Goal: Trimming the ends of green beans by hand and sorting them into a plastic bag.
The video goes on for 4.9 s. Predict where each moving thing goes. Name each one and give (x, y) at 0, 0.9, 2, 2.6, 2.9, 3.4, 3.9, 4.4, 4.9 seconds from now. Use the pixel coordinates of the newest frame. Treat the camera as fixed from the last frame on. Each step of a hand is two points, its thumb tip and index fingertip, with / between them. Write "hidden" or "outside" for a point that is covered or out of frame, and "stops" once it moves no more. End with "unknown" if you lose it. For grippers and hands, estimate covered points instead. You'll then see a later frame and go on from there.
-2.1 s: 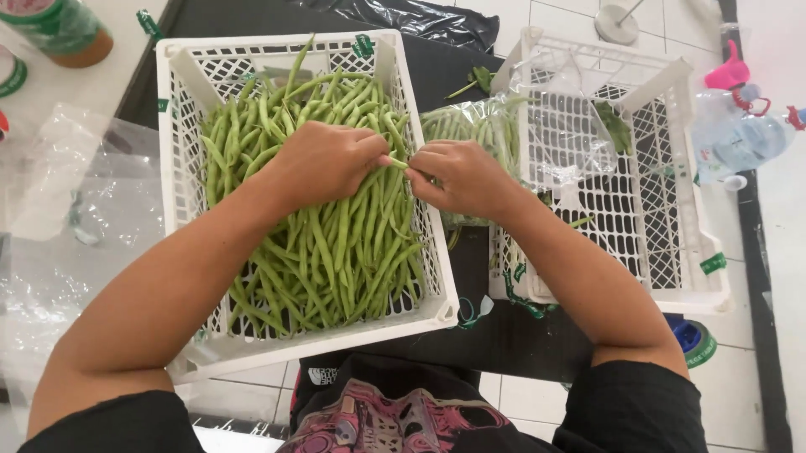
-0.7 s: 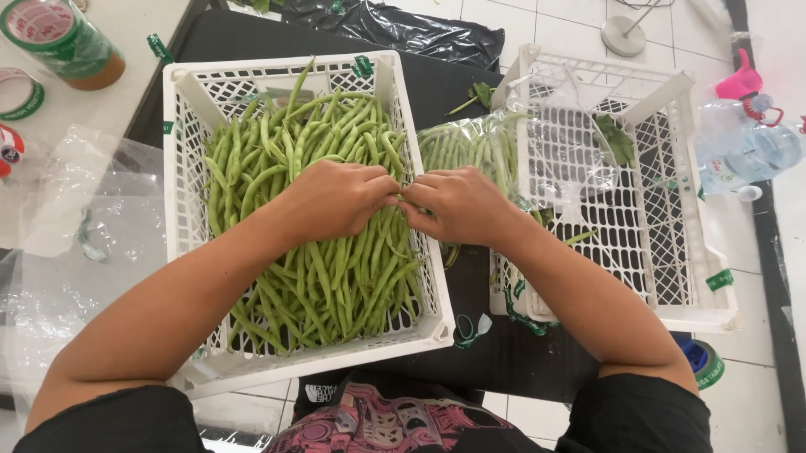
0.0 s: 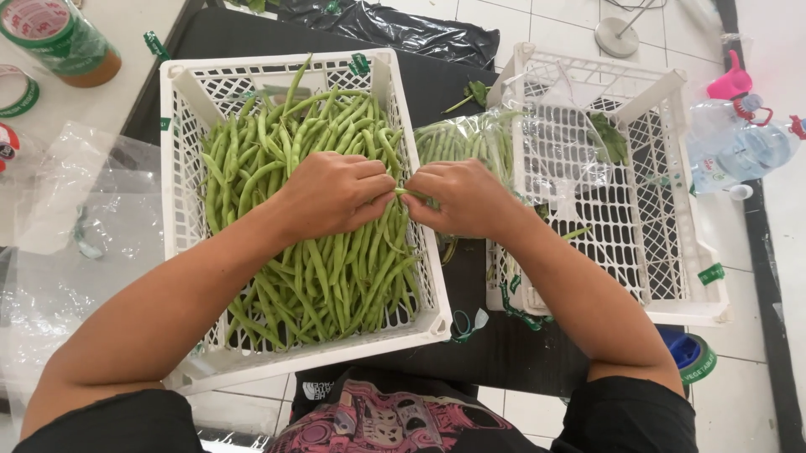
green bean: (399, 191) (397, 160) (397, 185) (394, 192) (396, 206) (400, 208) (401, 230) (406, 240) (404, 241)
left hand: (390, 195)/(380, 195) (372, 169)/(377, 165) (377, 179)/(399, 167) (378, 185)/(380, 171) (382, 204)/(373, 199) (390, 206)/(392, 203) (400, 211)/(358, 236) (401, 213)/(356, 236) (398, 210)/(369, 246)
right hand: (405, 198)/(415, 201) (416, 166)/(411, 157) (398, 196)/(406, 191) (402, 206)/(408, 205) (398, 219)/(415, 221) (397, 215)/(422, 228) (387, 223)/(399, 242) (382, 232)/(408, 250) (380, 233)/(394, 257)

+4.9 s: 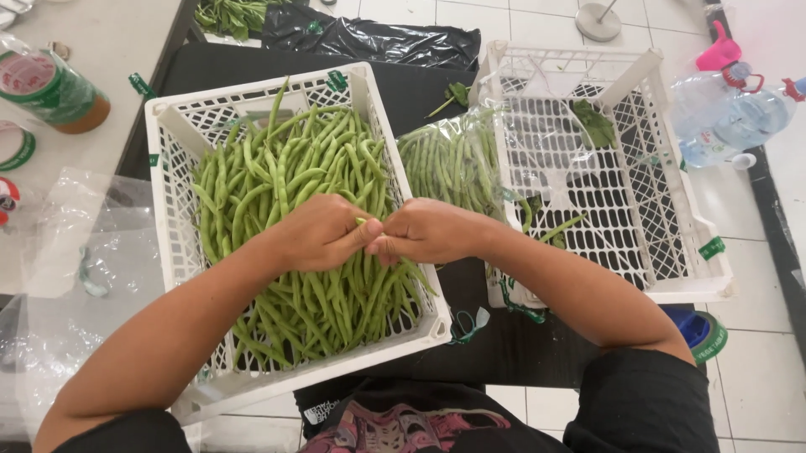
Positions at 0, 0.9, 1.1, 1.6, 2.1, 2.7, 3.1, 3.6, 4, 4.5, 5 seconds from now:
green bean: (393, 248) (396, 249) (393, 246) (390, 243) (381, 229) (379, 228) (373, 224) (360, 209) (353, 209) (353, 222) (366, 207)
left hand: (382, 218)/(360, 257) (378, 207)/(356, 243) (375, 212)/(355, 245) (372, 206)/(351, 240) (375, 205)/(352, 234) (383, 219)/(366, 238) (348, 189)/(346, 227) (338, 198)/(362, 226) (322, 184)/(360, 205) (317, 169)/(372, 180) (346, 177)/(375, 162)
right hand: (368, 243)/(386, 265) (365, 240)/(386, 261) (368, 245)/(387, 263) (362, 236)/(389, 253) (367, 237)/(406, 246) (367, 236)/(398, 246) (371, 242)/(408, 246) (373, 231)/(413, 240) (373, 236)/(406, 242) (362, 245)/(379, 238) (371, 234)/(395, 229)

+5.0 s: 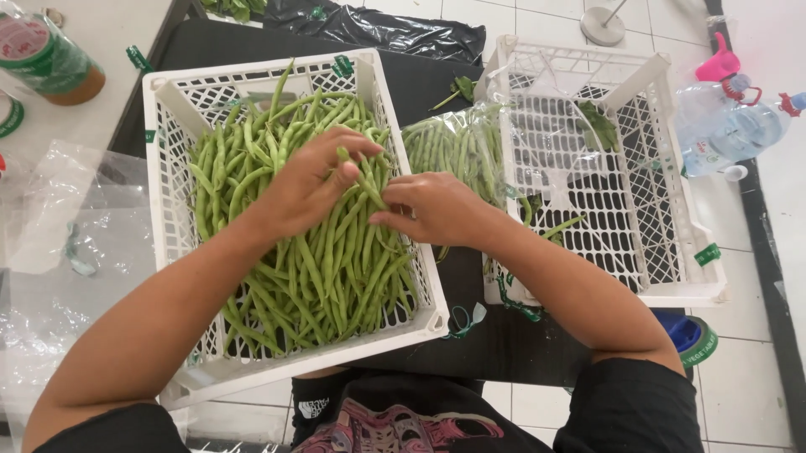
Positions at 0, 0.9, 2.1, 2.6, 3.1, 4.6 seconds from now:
green bean: (371, 194) (352, 188) (342, 196) (331, 204) (337, 211) hidden
left hand: (355, 161)/(383, 148) (325, 129)/(326, 140) (321, 130)/(321, 147) (330, 139)/(325, 148) (335, 152)/(337, 138) (336, 150)/(334, 153)
right hand: (374, 222)/(398, 219) (405, 155)/(402, 142) (477, 125)/(461, 118) (478, 139)/(476, 125) (490, 138)/(480, 128) (498, 156)/(488, 147)

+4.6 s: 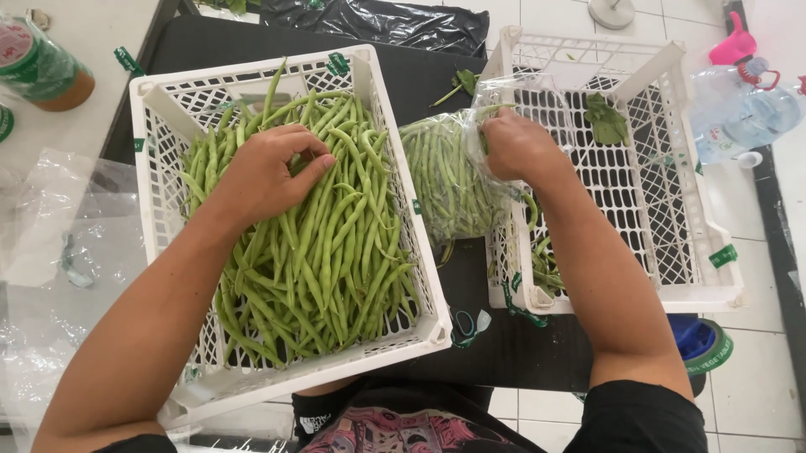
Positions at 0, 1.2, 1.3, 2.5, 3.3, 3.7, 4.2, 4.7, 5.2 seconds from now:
green bean: (484, 141) (384, 149) (378, 170) (361, 174) (376, 199) (379, 208) (380, 200) stops
left hand: (328, 160)/(326, 162) (365, 189)/(365, 139) (361, 190)/(371, 157) (341, 181)/(318, 199) (364, 200)/(355, 201) (367, 208)/(357, 207) (366, 210)/(368, 198) (370, 208)/(368, 201) (364, 204)/(369, 196)
right hand: (501, 157)/(490, 148) (416, 173)/(438, 198) (403, 180)/(423, 200) (392, 181)/(392, 176) (390, 205)/(390, 209) (387, 217)/(385, 211) (388, 208)/(391, 207) (390, 209)/(392, 208) (394, 207)/(400, 208)

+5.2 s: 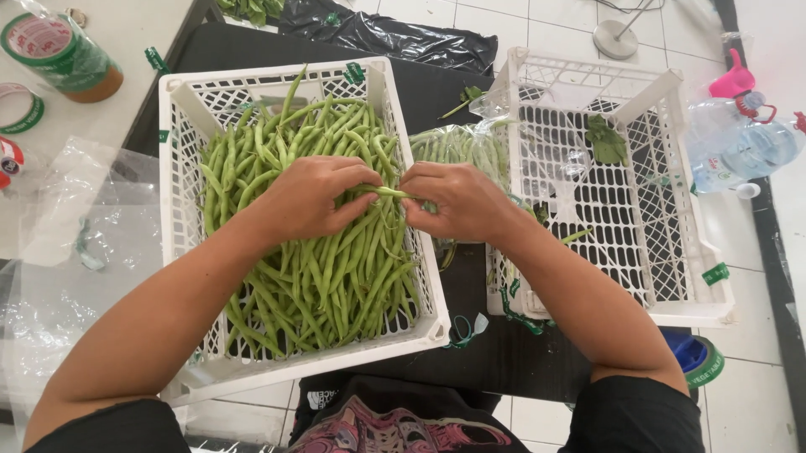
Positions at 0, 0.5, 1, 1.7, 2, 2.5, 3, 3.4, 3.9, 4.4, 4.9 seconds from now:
left hand: (373, 198)/(378, 192) (373, 205)/(373, 192) (364, 199)/(367, 192) (371, 203)/(370, 194) (365, 198)/(366, 187) (373, 202)/(374, 191) (372, 197)/(371, 183) (366, 182)/(368, 176) (376, 192)/(376, 185) (377, 199)/(379, 190) (375, 193)/(374, 192)
right hand: (401, 203)/(407, 205) (397, 209)/(403, 212) (399, 211)/(407, 211) (398, 207)/(401, 207) (400, 199)/(397, 200) (400, 214)/(404, 207) (396, 204)/(407, 207) (395, 206)/(409, 207) (399, 205)/(424, 211) (394, 216)/(423, 224) (393, 217)/(419, 224)

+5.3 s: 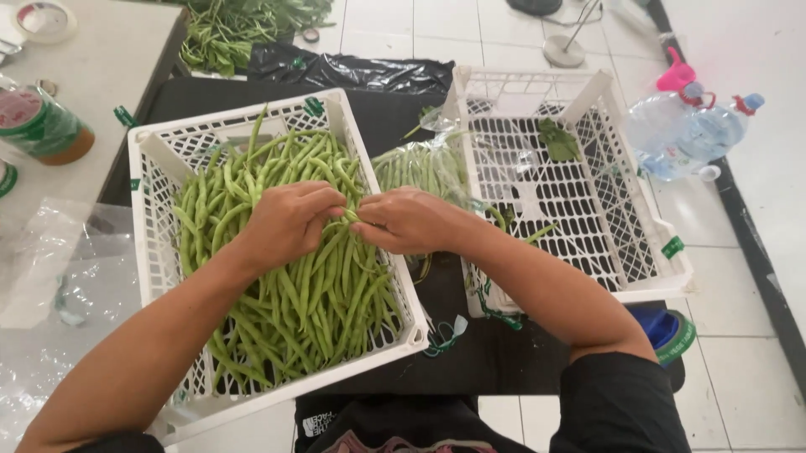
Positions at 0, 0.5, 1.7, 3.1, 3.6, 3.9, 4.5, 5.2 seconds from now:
green bean: (350, 215) (354, 201) (346, 204) (346, 206) (343, 200) (341, 202) (323, 199) (330, 219)
left hand: (343, 210)/(340, 212) (342, 200)/(340, 194) (347, 206)/(345, 205) (340, 206)/(342, 201) (340, 204)/(337, 198) (337, 200)/(338, 204) (348, 223)/(343, 236) (333, 222)/(350, 234)
right hand: (354, 222)/(373, 233) (362, 217)/(387, 220) (349, 216)/(365, 215) (353, 217)/(365, 221) (355, 213)/(370, 221) (356, 212)/(376, 224) (359, 229)/(376, 233) (346, 248)/(384, 241)

